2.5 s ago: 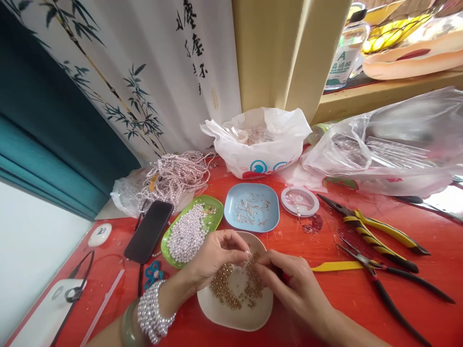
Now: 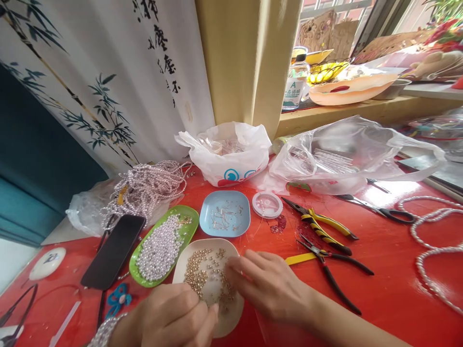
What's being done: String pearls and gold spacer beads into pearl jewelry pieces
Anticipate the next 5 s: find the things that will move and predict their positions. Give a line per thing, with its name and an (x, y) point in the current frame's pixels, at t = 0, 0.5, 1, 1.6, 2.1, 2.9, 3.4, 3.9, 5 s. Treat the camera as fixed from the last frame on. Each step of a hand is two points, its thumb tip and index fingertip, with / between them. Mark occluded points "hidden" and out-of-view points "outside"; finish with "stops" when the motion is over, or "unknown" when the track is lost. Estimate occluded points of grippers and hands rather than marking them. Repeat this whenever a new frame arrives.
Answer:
short pearl and gold bead strand on clear thread: hidden (243, 214) (259, 263) hidden hidden (253, 195) hidden hidden hidden
left hand: (207, 309)/(218, 320) (154, 238)/(158, 246) (163, 213)/(160, 216) (204, 268)/(214, 267) (212, 262)/(218, 266) (213, 266)/(217, 272) (224, 258)/(222, 259) (218, 249)/(219, 248) (217, 246)/(216, 246)
right hand: (237, 275)/(231, 276) (266, 209)/(262, 212) (275, 201)/(265, 209) (223, 290)/(213, 291) unknown

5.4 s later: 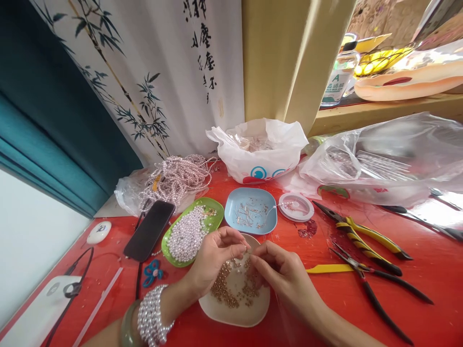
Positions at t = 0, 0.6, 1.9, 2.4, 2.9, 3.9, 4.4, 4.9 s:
short pearl and gold bead strand on clear thread: hidden hidden (313, 226) (302, 219) (317, 234) (323, 242) (321, 249) (319, 254)
left hand: (247, 247)/(242, 243) (231, 209)/(228, 213) (206, 176)/(203, 175) (201, 178)/(201, 177) (235, 203)/(229, 203) (251, 226)/(246, 226) (233, 199)/(231, 201) (206, 194)/(208, 193)
right hand: (250, 255)/(252, 267) (277, 237)/(272, 244) (310, 213)/(321, 230) (315, 213)/(310, 220) (324, 215)/(318, 208) (348, 198)/(335, 200) (306, 258)/(296, 262) (312, 245)/(320, 258)

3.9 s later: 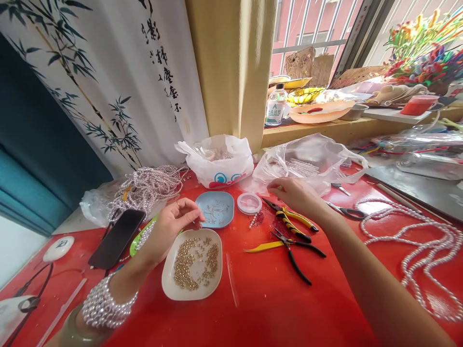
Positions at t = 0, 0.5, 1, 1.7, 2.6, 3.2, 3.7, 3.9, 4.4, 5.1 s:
short pearl and gold bead strand on clear thread: (254, 221) (256, 227) (257, 233) (247, 232) (248, 228) (251, 226) (251, 225) (251, 225) (251, 226) (253, 230)
left hand: (201, 212)/(198, 214) (190, 195)/(188, 197) (175, 197)/(175, 195) (202, 208)/(200, 209) (198, 258)/(204, 258) (199, 231)/(200, 229) (201, 233)/(203, 230) (202, 235)/(204, 232) (203, 236)/(205, 234) (205, 239)/(206, 234)
right hand: (274, 190)/(269, 193) (248, 237)/(242, 241) (251, 225)/(257, 235) (234, 205)/(228, 202) (203, 240)/(206, 245) (209, 243)/(211, 253) (211, 243)/(210, 253) (210, 243)/(209, 252) (210, 243)/(210, 253) (201, 240)/(207, 251)

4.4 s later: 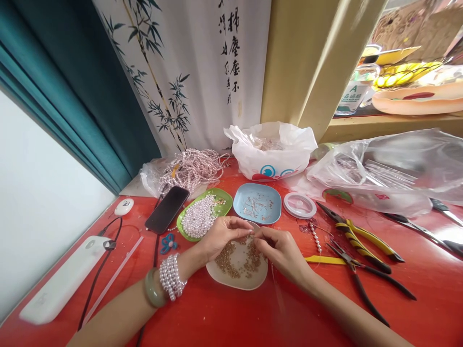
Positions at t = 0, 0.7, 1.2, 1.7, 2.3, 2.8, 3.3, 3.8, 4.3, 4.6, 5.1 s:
short pearl and gold bead strand on clear thread: (315, 237) (320, 243) (333, 251) (347, 260) (345, 261) (343, 284) (328, 265) (316, 251) (325, 250) (322, 244) (317, 234)
left hand: (252, 233)/(251, 229) (256, 237)/(254, 231) (263, 231)/(259, 231) (256, 217)/(250, 213) (269, 199)/(261, 193) (277, 215)/(272, 214) (247, 211)/(248, 211) (236, 229)/(240, 233) (234, 229)/(234, 238) (236, 227)/(235, 234) (234, 226)/(233, 231)
right hand: (258, 241)/(258, 252) (253, 237)/(255, 249) (282, 229)/(274, 232) (301, 212)/(292, 219) (305, 205)/(295, 207) (282, 226)/(270, 216) (266, 228)/(269, 232) (267, 203)/(269, 209) (277, 202)/(275, 206) (273, 202)/(275, 208) (264, 205)/(267, 212)

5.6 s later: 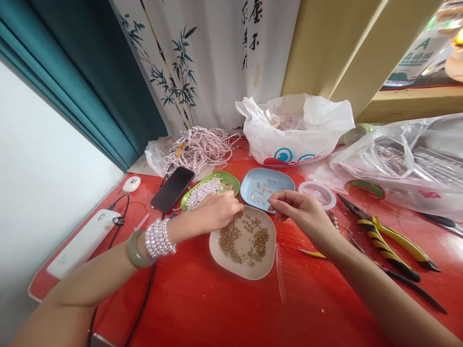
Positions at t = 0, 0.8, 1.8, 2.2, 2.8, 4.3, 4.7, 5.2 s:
short pearl and gold bead strand on clear thread: (335, 222) (326, 228) (328, 227) stops
left hand: (234, 211)/(233, 216) (255, 207)/(253, 207) stops
right hand: (269, 199)/(270, 207) (258, 213)/(261, 222) (260, 221)/(263, 227) (259, 219)/(262, 226) (257, 213)/(257, 222) (255, 214)/(256, 225) stops

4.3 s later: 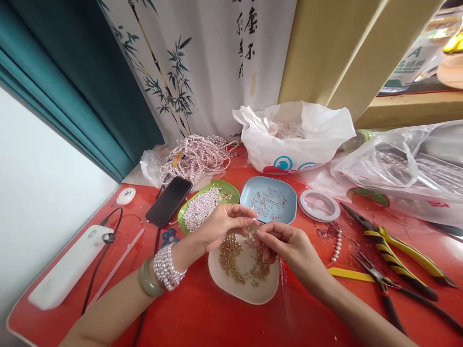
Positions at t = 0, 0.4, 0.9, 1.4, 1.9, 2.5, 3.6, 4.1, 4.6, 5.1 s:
short pearl and gold bead strand on clear thread: (338, 246) (338, 244) (338, 244) (336, 244) (346, 254) hidden (341, 238) (357, 267) (345, 277) hidden
left hand: (257, 221)/(257, 218) (255, 220)/(253, 215) (256, 223)/(254, 219) (256, 225)/(255, 220) (260, 234)/(257, 227) (290, 217)/(288, 223) (230, 175)/(225, 176) (260, 200)/(258, 200) (264, 204)/(265, 210) (217, 175)/(220, 178)
right hand: (257, 231)/(258, 242) (256, 231)/(260, 242) (258, 232)/(262, 244) (257, 231)/(263, 244) (259, 235)/(265, 246) (293, 226)/(293, 234) (331, 222)/(327, 237) (342, 211)/(327, 212) (262, 212)/(256, 213) (280, 211)/(279, 213)

